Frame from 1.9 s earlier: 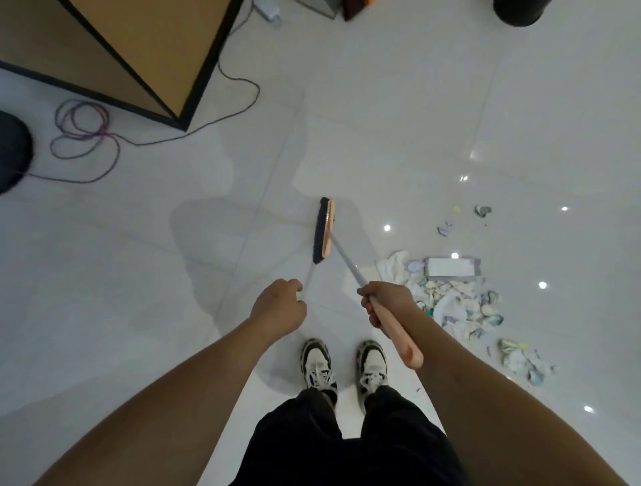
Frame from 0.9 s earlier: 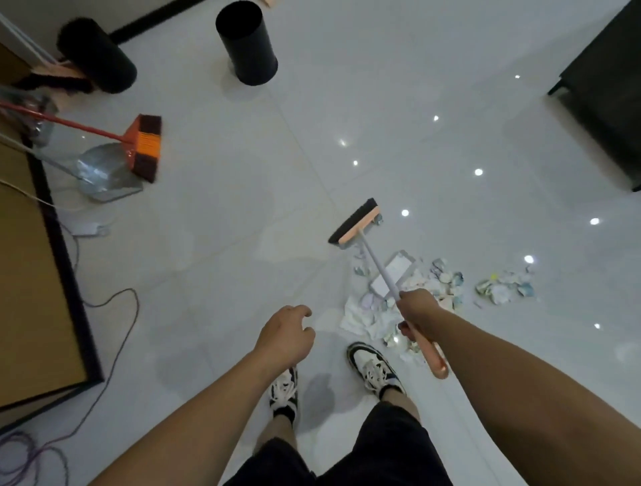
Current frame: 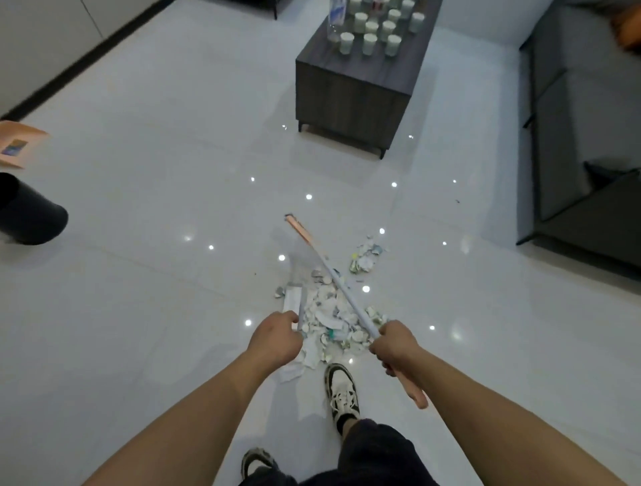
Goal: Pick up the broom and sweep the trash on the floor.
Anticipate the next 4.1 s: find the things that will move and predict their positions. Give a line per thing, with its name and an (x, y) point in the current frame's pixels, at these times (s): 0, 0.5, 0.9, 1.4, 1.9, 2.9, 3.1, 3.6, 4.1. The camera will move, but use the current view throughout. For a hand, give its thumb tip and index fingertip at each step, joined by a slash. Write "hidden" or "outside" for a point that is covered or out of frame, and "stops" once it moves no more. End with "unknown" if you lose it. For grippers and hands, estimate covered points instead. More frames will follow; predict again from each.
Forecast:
peach broom with grey shaft: (342, 287) (427, 232) (409, 272) (428, 346) (420, 286) (338, 254) (268, 252) (92, 167) (23, 74)
left hand: (294, 332)/(297, 316) (351, 282)/(348, 272) (347, 287)/(343, 279) (335, 308)/(336, 297) (332, 299)/(333, 286) (274, 272)/(270, 264) (217, 258)/(215, 251) (1, 194)/(4, 192) outside
right hand: (377, 349)/(377, 345) (430, 264)/(428, 265) (440, 316)/(435, 315) (434, 383)/(431, 384) (428, 327)/(422, 326) (368, 290)/(357, 287) (298, 275)/(290, 273) (107, 188)/(113, 185) (34, 88)/(40, 90)

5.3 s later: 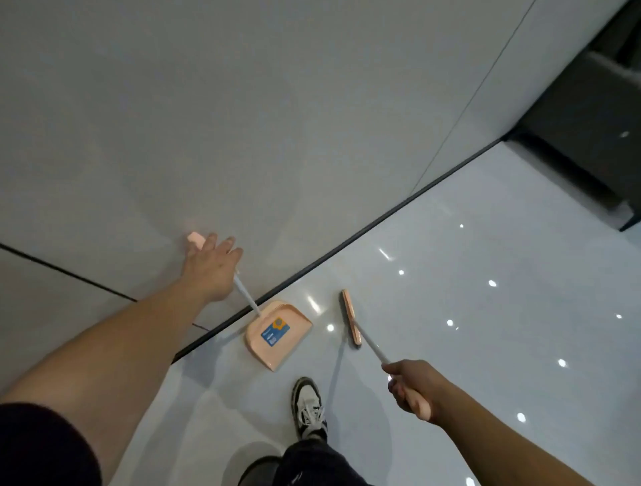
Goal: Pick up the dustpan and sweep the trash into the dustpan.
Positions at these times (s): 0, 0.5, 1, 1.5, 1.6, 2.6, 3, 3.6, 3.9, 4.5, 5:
peach broom with grey shaft: (371, 343) (426, 381) outside outside outside outside hidden hidden hidden hidden hidden
peach long-handled dustpan: (275, 331) (285, 337) (412, 379) outside outside outside outside outside outside outside outside
left hand: (224, 270)/(236, 250) (350, 286)/(349, 278) outside outside outside unknown
right hand: (386, 372)/(387, 379) (430, 412)/(430, 417) outside outside outside outside unknown

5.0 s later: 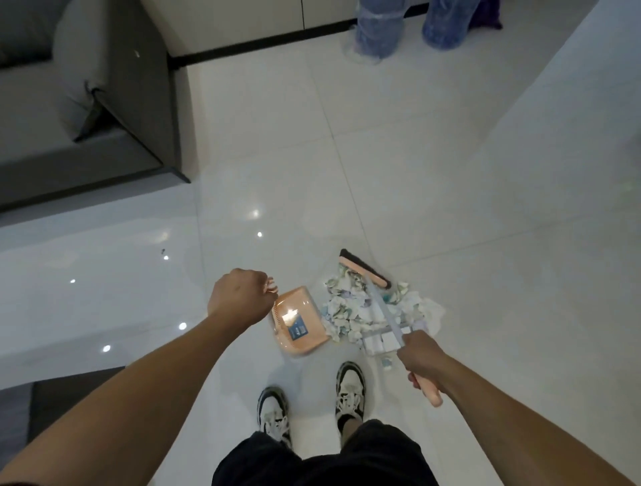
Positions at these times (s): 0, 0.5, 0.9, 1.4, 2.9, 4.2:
peach broom with grey shaft: (386, 313) (353, 344) (375, 344) (423, 364) (385, 392) outside
peach long-handled dustpan: (296, 322) (268, 329) (256, 323) (283, 304) (354, 351) (271, 436)
pile of crumpled paper scraps: (363, 310) (335, 330) (340, 330) (340, 330) (366, 357) (312, 404)
small white carton: (386, 342) (386, 342) (386, 342) (386, 342) (384, 371) (402, 398)
left hand: (270, 289)/(259, 296) (246, 282)/(235, 290) (235, 277)/(223, 284) (270, 277)/(258, 280) (353, 314)/(341, 308) (310, 391)/(288, 371)
right hand: (409, 353)/(400, 348) (378, 397)/(374, 383) (383, 403)/(379, 393) (413, 406)/(407, 405) (391, 438)/(381, 439) outside

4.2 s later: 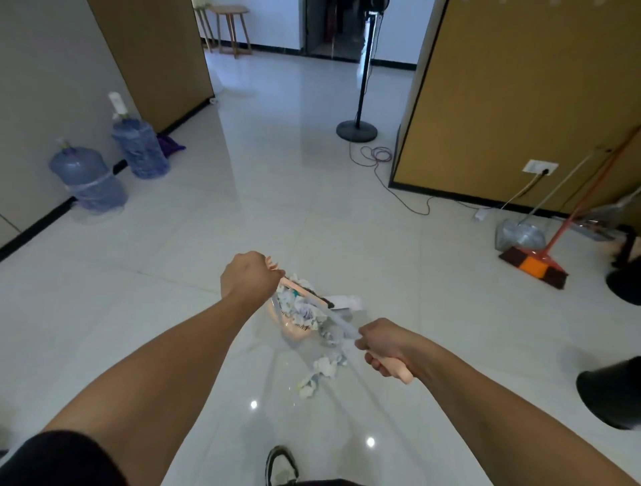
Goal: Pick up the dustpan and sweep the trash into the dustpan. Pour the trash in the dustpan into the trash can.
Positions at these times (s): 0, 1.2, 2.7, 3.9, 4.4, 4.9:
peach broom with grey shaft: (339, 320) outside outside outside outside outside
peach long-handled dustpan: (295, 315) outside outside outside outside outside
pile of crumpled paper scraps: (299, 306) outside outside outside outside outside
small white carton: (344, 303) outside outside outside hidden hidden
left hand: (283, 269)/(267, 276) outside/(629, 260) outside outside outside outside
right hand: (362, 343)/(360, 347) outside outside outside outside outside

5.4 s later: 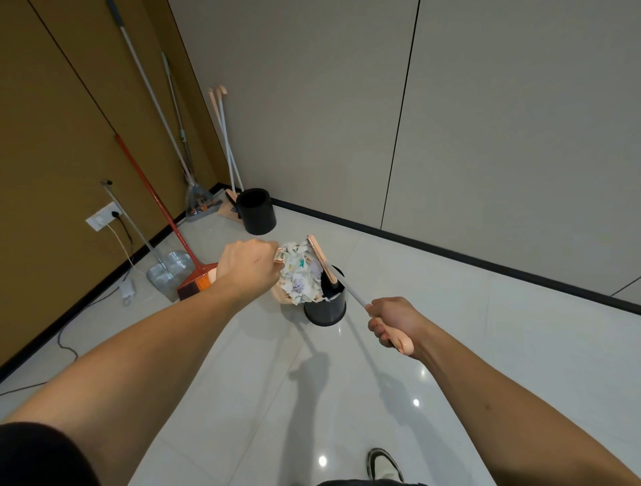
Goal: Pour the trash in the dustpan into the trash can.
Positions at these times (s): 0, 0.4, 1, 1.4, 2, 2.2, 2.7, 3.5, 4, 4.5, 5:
peach broom with grey shaft: (353, 292) (359, 295) (369, 301) (369, 302) (359, 288) (351, 282) (347, 290) (350, 286) (355, 285) (359, 277) (352, 265)
peach long-handled dustpan: (290, 277) (294, 267) (299, 272) (297, 270) (295, 271) (295, 273) (297, 274) (294, 268) (293, 264) (291, 263) (295, 255)
left hand: (280, 258)/(271, 255) (285, 267)/(275, 265) (290, 266)/(282, 264) (287, 263)/(279, 262) (284, 267)/(276, 263) (285, 269)/(276, 266) (287, 268)/(280, 265) (285, 259)/(278, 254) (282, 253)/(276, 251) stops
right hand: (370, 310)/(367, 313) (378, 314)/(376, 317) (393, 321)/(390, 326) (395, 321)/(390, 325) (384, 310)/(380, 312) (383, 306)/(380, 309) (376, 314)/(373, 320) (379, 311)/(377, 312) (380, 309)/(378, 308) (384, 298)/(384, 298) (372, 293)/(374, 289)

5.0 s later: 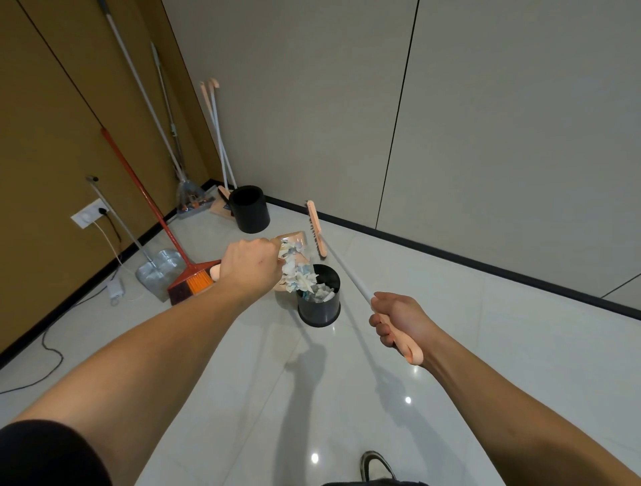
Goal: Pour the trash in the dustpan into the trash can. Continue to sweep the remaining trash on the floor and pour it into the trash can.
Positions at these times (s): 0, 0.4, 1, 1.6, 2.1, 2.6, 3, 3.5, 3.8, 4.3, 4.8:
peach broom with grey shaft: (350, 273) (345, 298) (362, 308) (353, 297) (362, 298) (364, 301) (363, 299) (367, 298) (357, 296) (283, 294) (250, 304)
peach long-handled dustpan: (290, 262) (292, 257) (292, 258) (295, 259) (300, 256) (302, 258) (298, 253) (303, 254) (293, 254) (208, 290) (176, 326)
pile of crumpled paper scraps: (298, 272) (300, 269) (301, 274) (300, 274) (306, 273) (310, 282) (317, 289) stops
left hand: (279, 258)/(271, 253) (283, 254)/(276, 251) (280, 257)/(272, 253) (273, 278)/(276, 270) (274, 275)/(278, 270) (272, 267)/(276, 264) (274, 269)/(279, 261) (274, 270)/(278, 265) (263, 272)/(266, 267) (171, 283)/(167, 286) (143, 322)/(135, 328)
right hand: (371, 302)/(372, 297) (368, 322)/(369, 316) (385, 337)/(386, 330) (374, 327)/(373, 326) (383, 327)/(384, 322) (388, 330)/(389, 322) (387, 329)/(389, 320) (390, 330)/(392, 320) (380, 327)/(383, 317) (303, 322)/(306, 320) (269, 324)/(269, 322)

